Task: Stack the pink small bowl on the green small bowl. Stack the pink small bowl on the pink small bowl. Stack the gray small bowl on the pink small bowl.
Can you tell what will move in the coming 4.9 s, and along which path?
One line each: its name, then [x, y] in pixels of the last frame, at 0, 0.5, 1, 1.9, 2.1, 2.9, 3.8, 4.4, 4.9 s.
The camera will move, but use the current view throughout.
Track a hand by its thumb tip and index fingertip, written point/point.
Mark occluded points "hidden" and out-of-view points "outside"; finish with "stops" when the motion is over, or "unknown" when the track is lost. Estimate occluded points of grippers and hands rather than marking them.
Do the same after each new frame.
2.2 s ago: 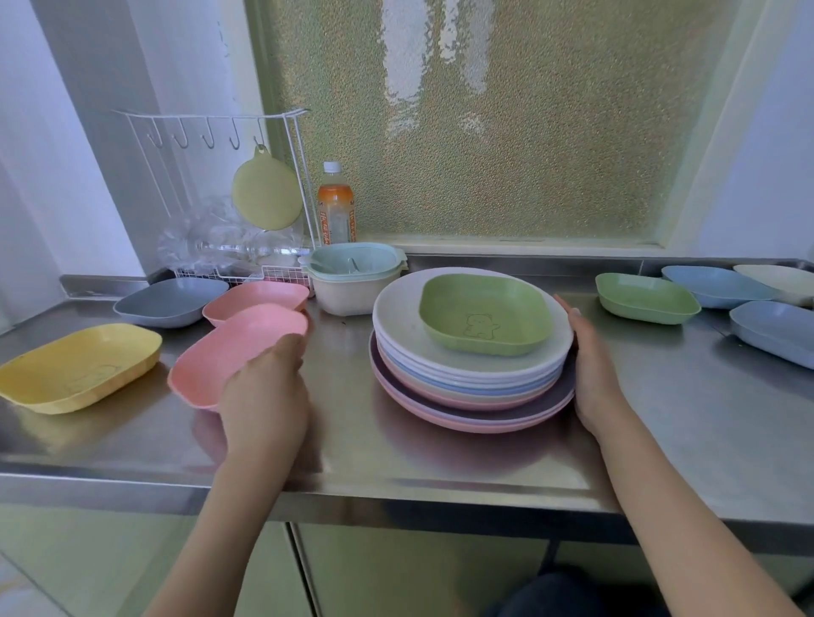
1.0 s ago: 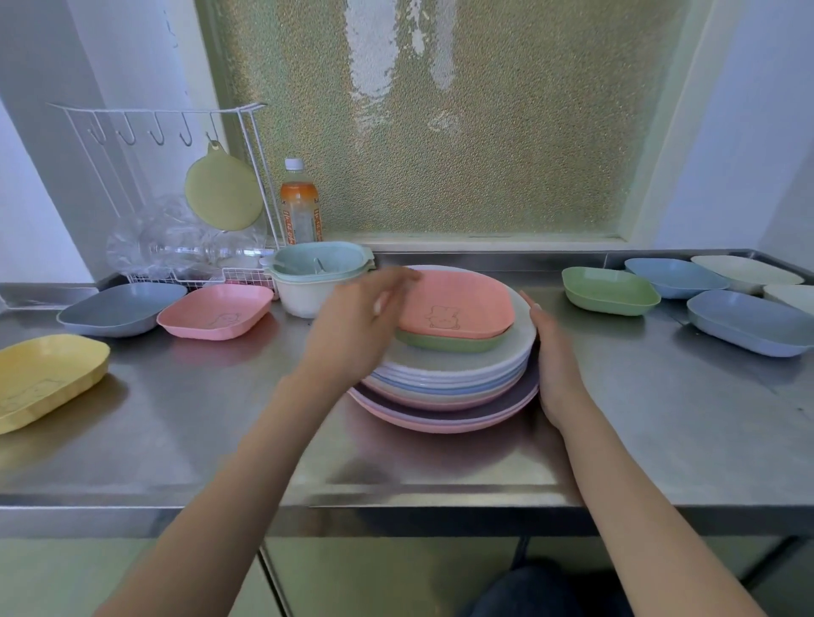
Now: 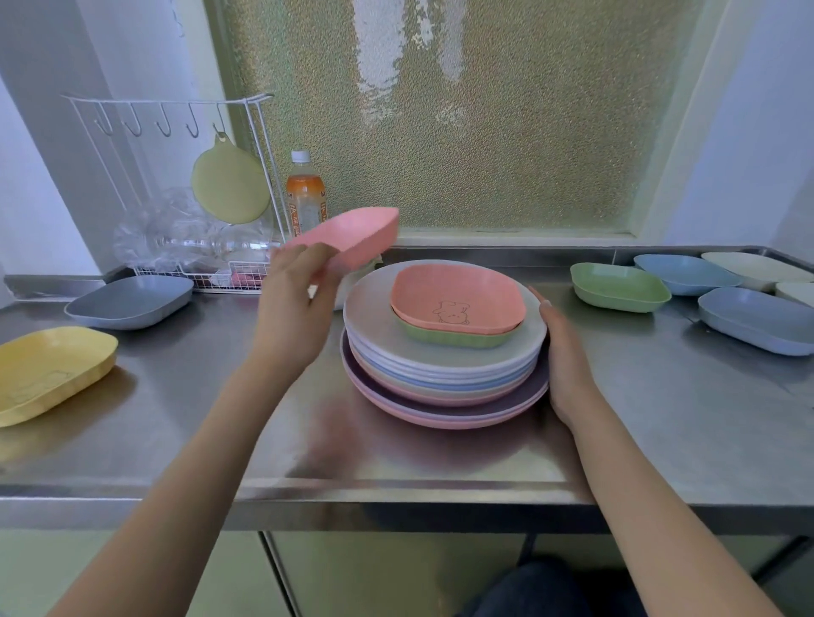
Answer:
pink small bowl: [343, 238] [464, 292] [463, 296] [444, 307] [444, 307] [444, 307] [444, 307] [444, 307] hidden
gray small bowl: [130, 302] [130, 302] [130, 302] [130, 302] [130, 302] [152, 285] [450, 291] [450, 292] [482, 322]
yellow small bowl: [48, 373] [48, 373] [48, 373] [48, 373] [48, 373] [45, 351] [385, 229] [389, 233] [454, 287]
left hand: [332, 262]/[337, 266] [433, 311]/[432, 321] [454, 316]/[455, 319] [67, 396]/[55, 377] [65, 386]/[52, 374] [59, 374]/[63, 371] [379, 251]/[383, 248] [384, 259]/[389, 258] [444, 312]/[457, 305]
right hand: [536, 304]/[509, 287] [538, 305]/[507, 288] [537, 304]/[509, 286] [300, 369]/[290, 328] [176, 343]/[167, 309] [187, 309]/[172, 316] [506, 318]/[490, 307] [499, 300]/[479, 318] [547, 311]/[524, 306]

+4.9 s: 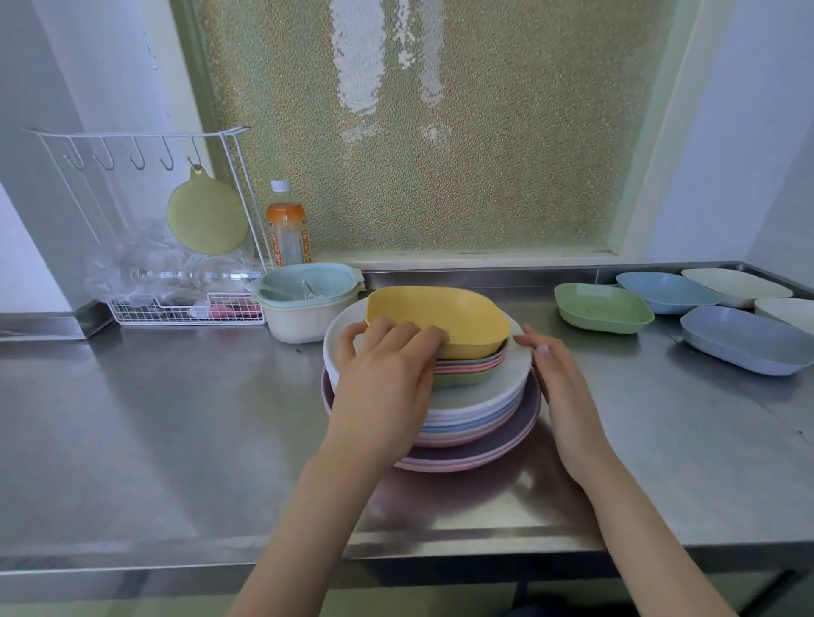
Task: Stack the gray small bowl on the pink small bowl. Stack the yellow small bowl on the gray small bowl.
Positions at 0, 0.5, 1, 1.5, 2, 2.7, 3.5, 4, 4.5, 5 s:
stack of round plates: [445, 410] [445, 410] [458, 400] [592, 388] [612, 386] [613, 397] stops
green small bowl: [460, 379] [460, 379] [462, 375] [609, 362] [646, 354] [645, 349] [645, 349] hidden hidden hidden
yellow small bowl: [436, 321] [436, 323] [464, 320] [613, 313] [647, 307] [634, 340] stops
gray small bowl: [747, 340] [747, 340] [747, 340] [747, 340] [752, 332] [669, 265] [645, 302] stops
green small bowl: [603, 308] [603, 308] [603, 308] [603, 308] [603, 308] [603, 308] [603, 308] [603, 308] [603, 308] [652, 238]
left hand: [426, 350]/[438, 343] [345, 331]/[335, 301] [367, 348]/[396, 345] [519, 327]/[534, 332] [545, 317]/[546, 302] [535, 322]/[519, 299] [552, 320]/[533, 301] [529, 311]/[526, 302] [535, 305]/[552, 297] [537, 303]/[551, 306]
right hand: [531, 344]/[508, 338] [524, 352]/[510, 337] [554, 353]/[539, 341] [708, 353]/[689, 343] [736, 368]/[726, 358] [725, 301]/[708, 294] [688, 335]/[668, 340] [729, 262]/[709, 269] [637, 308]/[639, 312] [703, 257]/[693, 250]

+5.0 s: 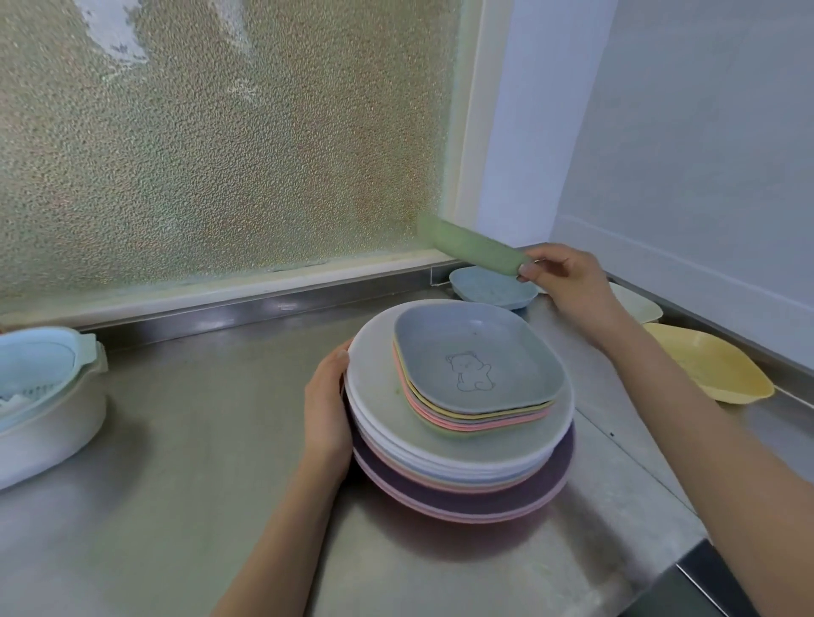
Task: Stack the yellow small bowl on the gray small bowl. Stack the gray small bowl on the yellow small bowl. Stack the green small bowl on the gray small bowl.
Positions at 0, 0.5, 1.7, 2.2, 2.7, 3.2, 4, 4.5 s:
green small bowl: [474, 247] [470, 339] [478, 357] [478, 357] [478, 357] [478, 357] [478, 357] hidden
beige small bowl: [547, 270] [547, 270] [547, 270] [547, 270] [534, 277] [543, 299] [514, 261] [478, 342]
blue small bowl: [492, 288] [492, 288] [492, 288] [492, 288] [499, 300] [506, 307] [459, 296] hidden
left hand: [359, 358]/[379, 352] [353, 360]/[375, 360] [637, 316]/[627, 298] [513, 296]/[517, 278] [492, 318]/[482, 315] [505, 328]/[476, 333] [420, 291]/[430, 318] [387, 303]/[409, 312]
right hand: [522, 272]/[513, 265] [549, 369]/[530, 373] [654, 362]/[648, 329] [577, 292]/[562, 259] [559, 302]/[542, 297] [537, 320]/[532, 326] [524, 294]/[509, 288] [446, 393]/[430, 395]

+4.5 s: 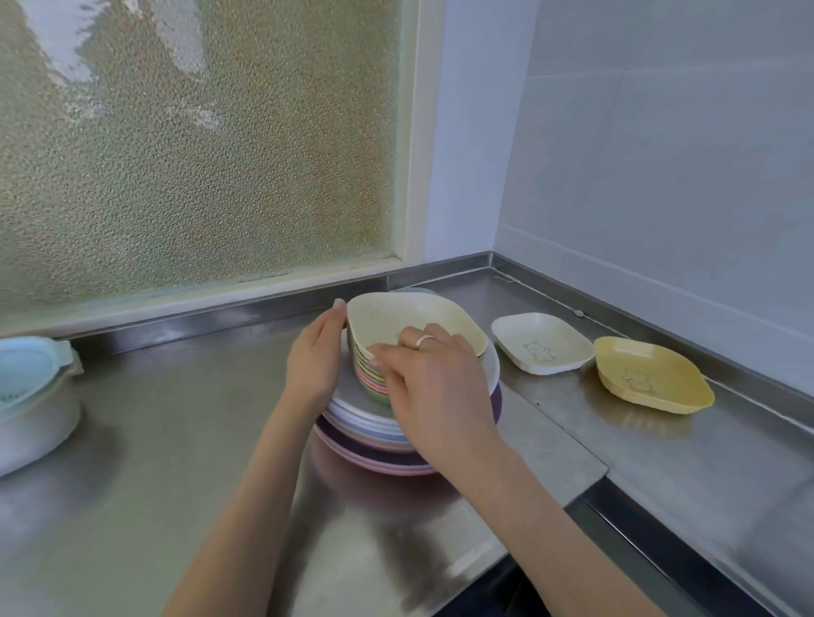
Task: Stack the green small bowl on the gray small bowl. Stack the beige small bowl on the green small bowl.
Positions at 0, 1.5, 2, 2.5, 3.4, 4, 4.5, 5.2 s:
beige small bowl: [542, 342] [541, 340] [420, 285] [413, 328] [418, 333] [418, 333] hidden hidden
blue small bowl: hidden hidden hidden hidden hidden [430, 261] [416, 322] [412, 329]
left hand: [340, 298]/[362, 307] [341, 320]/[361, 306] [340, 326]/[361, 310] [340, 327]/[362, 311] [336, 335]/[359, 316] stops
right hand: [386, 363]/[375, 368] [544, 371]/[528, 370] [481, 321]/[466, 310] [478, 352]/[468, 365] [463, 325]/[462, 331] [461, 286]/[459, 282] [434, 346]/[428, 346] [548, 364]/[554, 336]

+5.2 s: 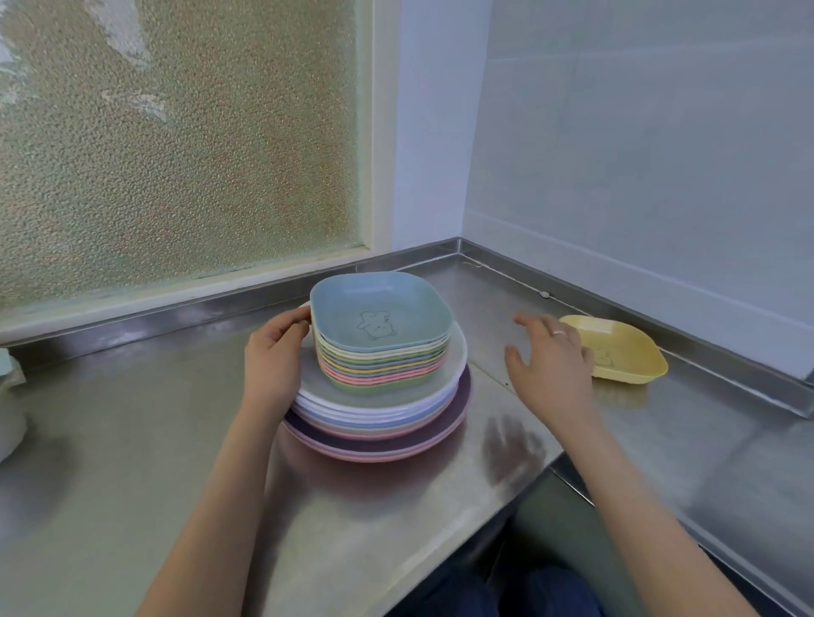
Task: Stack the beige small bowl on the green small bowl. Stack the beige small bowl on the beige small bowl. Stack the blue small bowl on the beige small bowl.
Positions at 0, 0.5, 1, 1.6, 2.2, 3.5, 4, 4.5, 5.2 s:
stack of round plates: [376, 405] [376, 405] [376, 405] [376, 405] [377, 405] [154, 390] [138, 378] [109, 374] [109, 374]
yellow small bowl: [616, 349] [593, 356] [418, 266] [372, 305] [383, 306] [165, 293] [163, 287] [159, 286] [155, 282]
left hand: [300, 325]/[318, 305] [298, 328]/[316, 308] [298, 326]/[318, 309] [302, 326]/[321, 308] [286, 346]/[296, 311] [49, 360]/[60, 331] [48, 349]/[59, 321] [20, 295]/[32, 286] [77, 286]/[83, 277]
right hand: [514, 344]/[519, 317] [573, 378]/[553, 360] [397, 301]/[375, 277] [331, 336]/[319, 329] [471, 361]/[473, 353] [270, 319]/[259, 317] [263, 312]/[253, 311] [260, 310]/[272, 297] [217, 236]/[193, 250]

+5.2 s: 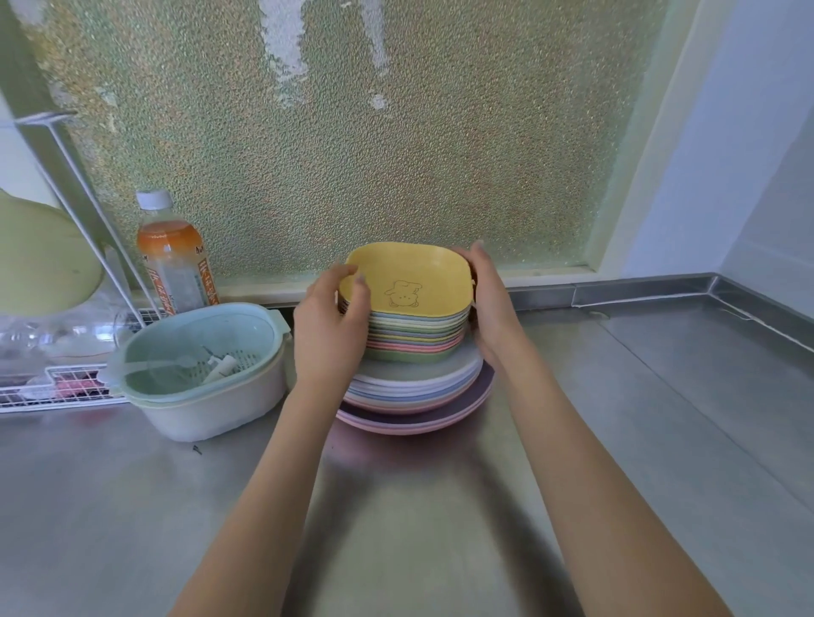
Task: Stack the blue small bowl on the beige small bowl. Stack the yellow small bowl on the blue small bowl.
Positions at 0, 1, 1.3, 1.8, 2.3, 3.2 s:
left hand: [355, 276]/[355, 266] [335, 247]/[332, 295] [343, 248]/[373, 278] [332, 251]/[321, 290] [343, 263]/[328, 248] [338, 247]/[338, 244]
right hand: [472, 242]/[440, 252] [468, 280]/[476, 263] [471, 292]/[465, 295] [436, 295]/[482, 253] [464, 278]/[451, 259] [459, 283]/[460, 264]

